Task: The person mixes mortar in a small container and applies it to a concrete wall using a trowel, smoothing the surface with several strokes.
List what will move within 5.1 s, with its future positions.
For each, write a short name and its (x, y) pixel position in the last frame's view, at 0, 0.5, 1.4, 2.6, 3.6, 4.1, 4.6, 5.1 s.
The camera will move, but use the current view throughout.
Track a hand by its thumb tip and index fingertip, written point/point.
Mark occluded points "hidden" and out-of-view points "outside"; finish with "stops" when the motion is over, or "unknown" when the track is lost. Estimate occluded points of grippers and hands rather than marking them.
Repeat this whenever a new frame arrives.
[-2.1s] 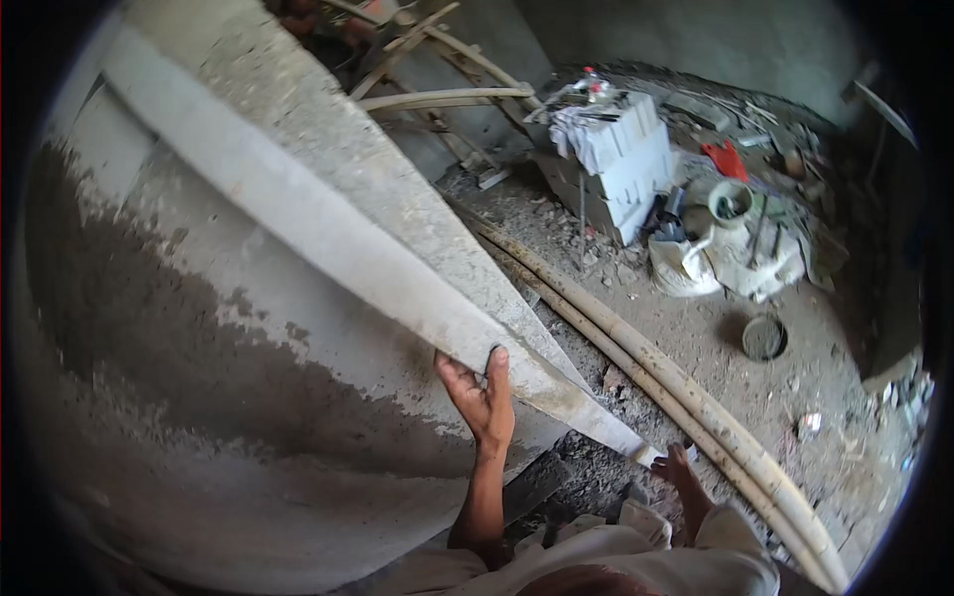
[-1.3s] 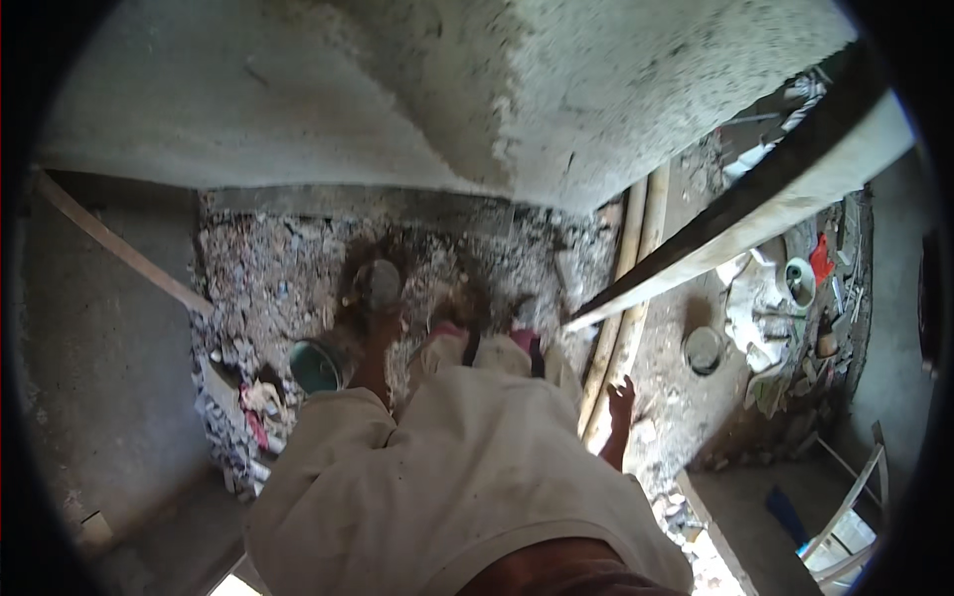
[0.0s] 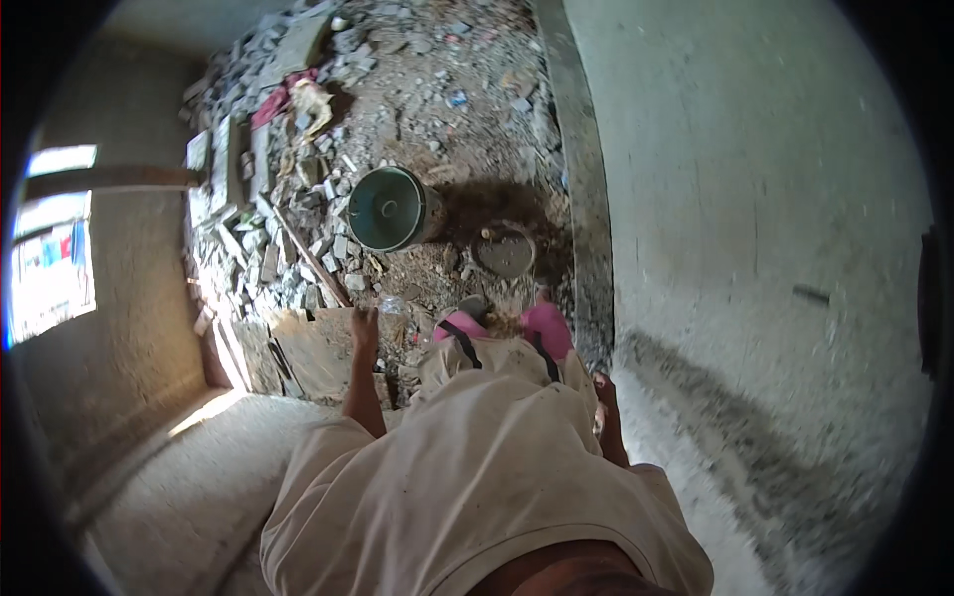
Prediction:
small dark mortar bucket: (504, 250) (504, 250) (504, 250) (504, 250) (504, 250) (496, 260) (478, 294) (465, 314)
wooden-handled trowel: (489, 235) (489, 235) (489, 235) (489, 235) (489, 235) (483, 249) (456, 288) (447, 303)
left hand: (378, 310)/(367, 308) (406, 355)/(384, 363) (514, 344)/(521, 372) (529, 326)/(543, 345) (546, 297)/(559, 294) (516, 256)/(524, 250) (475, 297)/(479, 291) (465, 325)/(466, 318)
right hand: (586, 381)/(594, 367) (615, 230)/(617, 216) (500, 95)/(494, 95) (495, 112)/(484, 114) (451, 205)/(440, 213) (415, 243)/(394, 256) (416, 238)/(403, 250) (413, 244)/(394, 251)

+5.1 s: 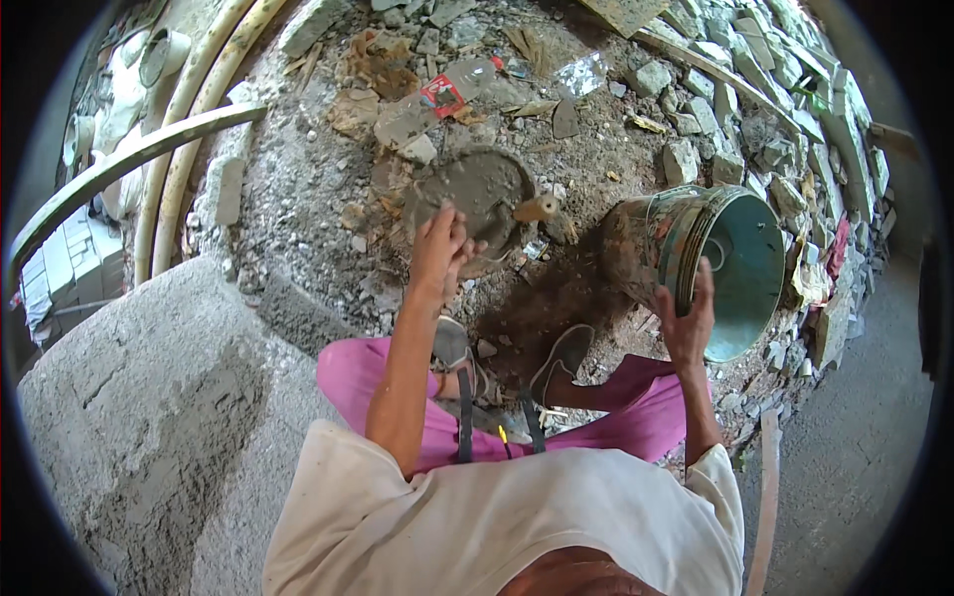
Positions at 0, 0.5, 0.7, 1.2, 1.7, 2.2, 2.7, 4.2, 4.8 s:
wooden-handled trowel: (523, 213) (525, 202) (543, 203) (543, 203) (543, 203) (543, 203) (543, 203) (514, 206) (519, 186)
small translucent plastic cup: (713, 253) (719, 253) (721, 254) (726, 254) (654, 178) (509, 157) (485, 179) hidden hidden
left hand: (452, 205)/(462, 218) (408, 221)/(386, 218) (435, 223)/(398, 210) (482, 208)/(475, 177) (506, 177)/(521, 184) (470, 159)/(487, 150) (499, 160)/(516, 155) (406, 213)/(419, 217) (400, 214)/(417, 222)
right hand: (668, 288)/(699, 259) (682, 240)/(701, 213) (694, 258)/(707, 232) (739, 250)/(738, 234) (695, 179)/(685, 141) (536, 158)/(530, 120) (525, 168)/(511, 132) (478, 217)/(496, 211) (497, 183)/(508, 195)

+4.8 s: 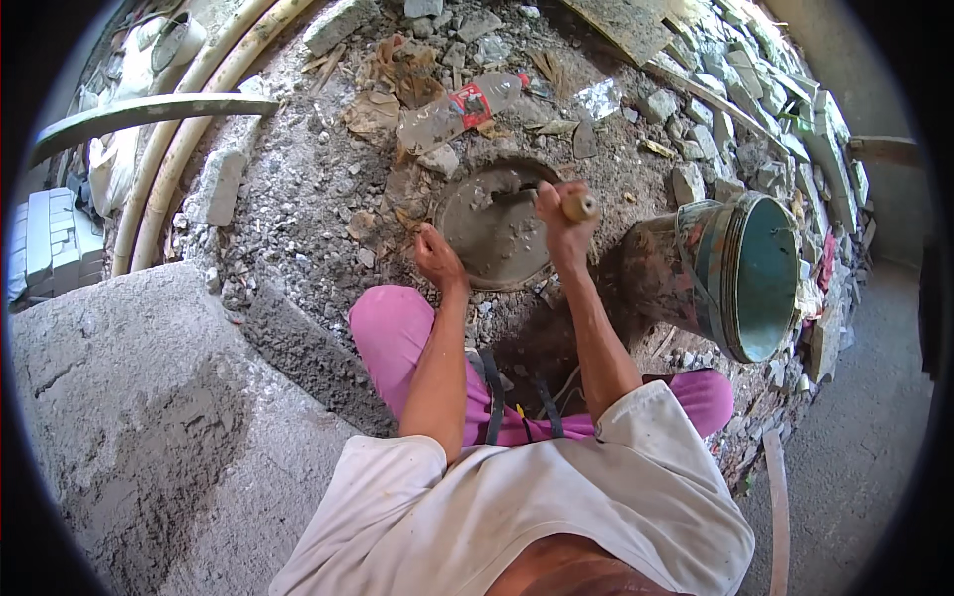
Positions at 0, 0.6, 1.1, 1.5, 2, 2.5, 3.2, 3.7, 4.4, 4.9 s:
wooden-handled trowel: (552, 198) (552, 146) (566, 225) (540, 159) (601, 203) (553, 142) (554, 163) (585, 204) (560, 215) (555, 170)
right hand: (545, 183)/(555, 198) (542, 103)/(546, 115) (574, 216)/(580, 226) (544, 124)/(556, 114) (633, 197)/(634, 200) (556, 109)/(558, 120) (541, 127)/(545, 143) (598, 192)/(612, 187) (548, 203)/(552, 203) (543, 138)/(547, 149)

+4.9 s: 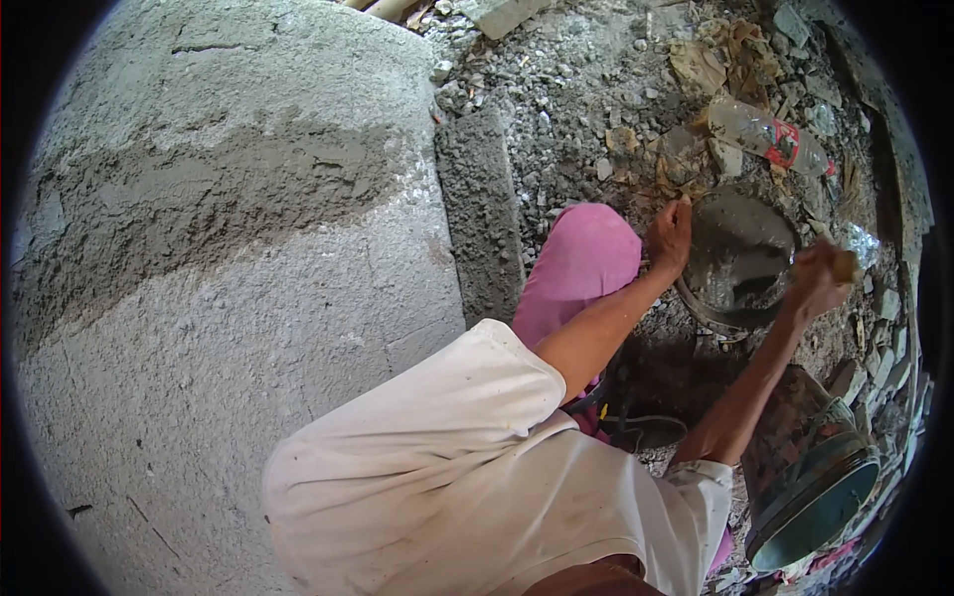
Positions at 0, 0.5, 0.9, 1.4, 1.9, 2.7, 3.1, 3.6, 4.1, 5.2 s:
wooden-handled trowel: (801, 264) (791, 308) (810, 243) (789, 314) (787, 275) (780, 270) (792, 303) (775, 306) (815, 245) (770, 291)
left hand: (685, 199)/(679, 219) (682, 200)/(679, 223) (689, 201)/(683, 224) (676, 204)/(670, 221) (680, 195)/(678, 220) (688, 200)/(679, 227) (682, 199)/(676, 226) (682, 197)/(680, 218) (664, 195)/(664, 215) (678, 194)/(678, 193)
right hand: (822, 235)/(818, 246) (818, 321)/(824, 326) (825, 219)/(822, 236) (816, 325)/(821, 326) (800, 258)/(797, 266) (793, 244)/(790, 256) (821, 299)/(823, 310) (787, 288)/(783, 300) (819, 213)/(816, 223) (780, 271)/(779, 286)

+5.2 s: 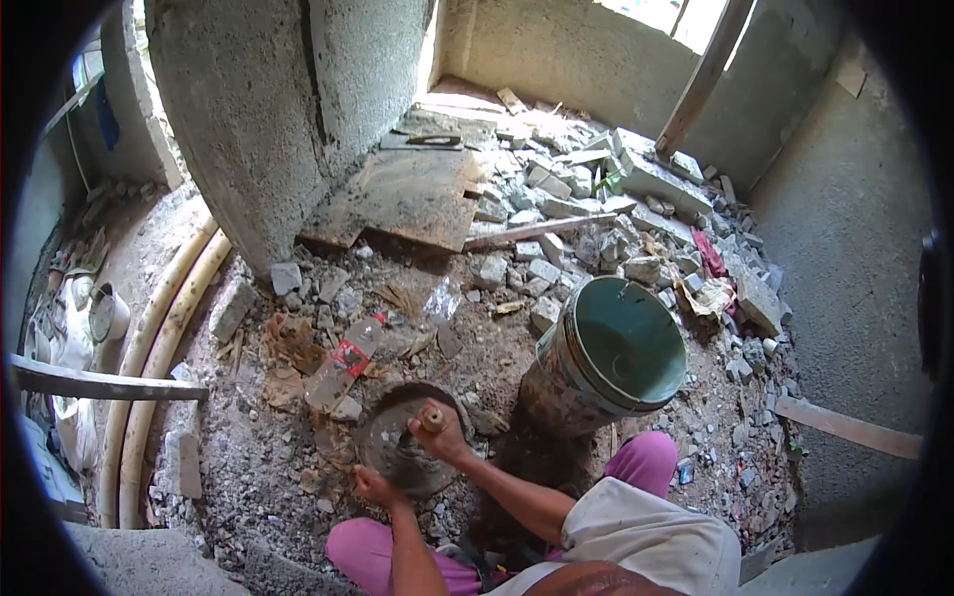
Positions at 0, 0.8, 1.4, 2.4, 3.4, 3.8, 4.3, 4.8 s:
wooden-handled trowel: (423, 426) (398, 436) (381, 381) (408, 420) (435, 428) (417, 401) (440, 427) (426, 400)
left hand: (355, 466)/(359, 462) (349, 465)/(356, 465) (356, 469)/(362, 468) (358, 465)/(370, 464) (357, 467)/(376, 476) stops
right hand: (410, 415)/(422, 417) (383, 433)/(392, 432) (364, 379)/(373, 375) (391, 405)/(402, 405) (434, 416)/(444, 420) (405, 380)/(412, 383) (441, 418)/(452, 425) (416, 375)/(424, 374)

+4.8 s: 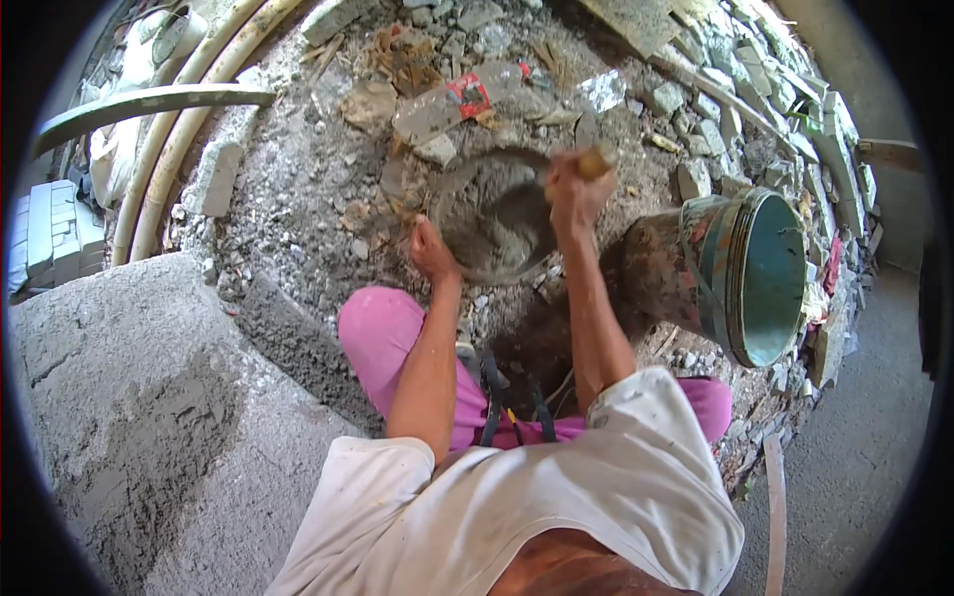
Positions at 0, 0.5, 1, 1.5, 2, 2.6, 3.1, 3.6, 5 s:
wooden-handled trowel: (555, 183) (563, 227) (549, 154) (579, 242) (544, 192) (544, 169) (574, 244) (557, 200) (572, 263)
left hand: (417, 217)/(435, 231) (417, 220)/(434, 232) (416, 222)/(432, 228) (419, 222)/(437, 234) (426, 215)/(446, 231) (418, 216)/(436, 239) (420, 218)/(436, 228) (422, 215)/(440, 230) (439, 208)/(453, 233)
right hand: (560, 149)/(569, 153) (567, 219)/(579, 224) (555, 118)/(560, 132) (590, 225)/(611, 236) (544, 174)/(554, 179) (544, 128)/(555, 129) (589, 230)/(609, 236) (568, 173)/(584, 176) (571, 280)/(579, 276)

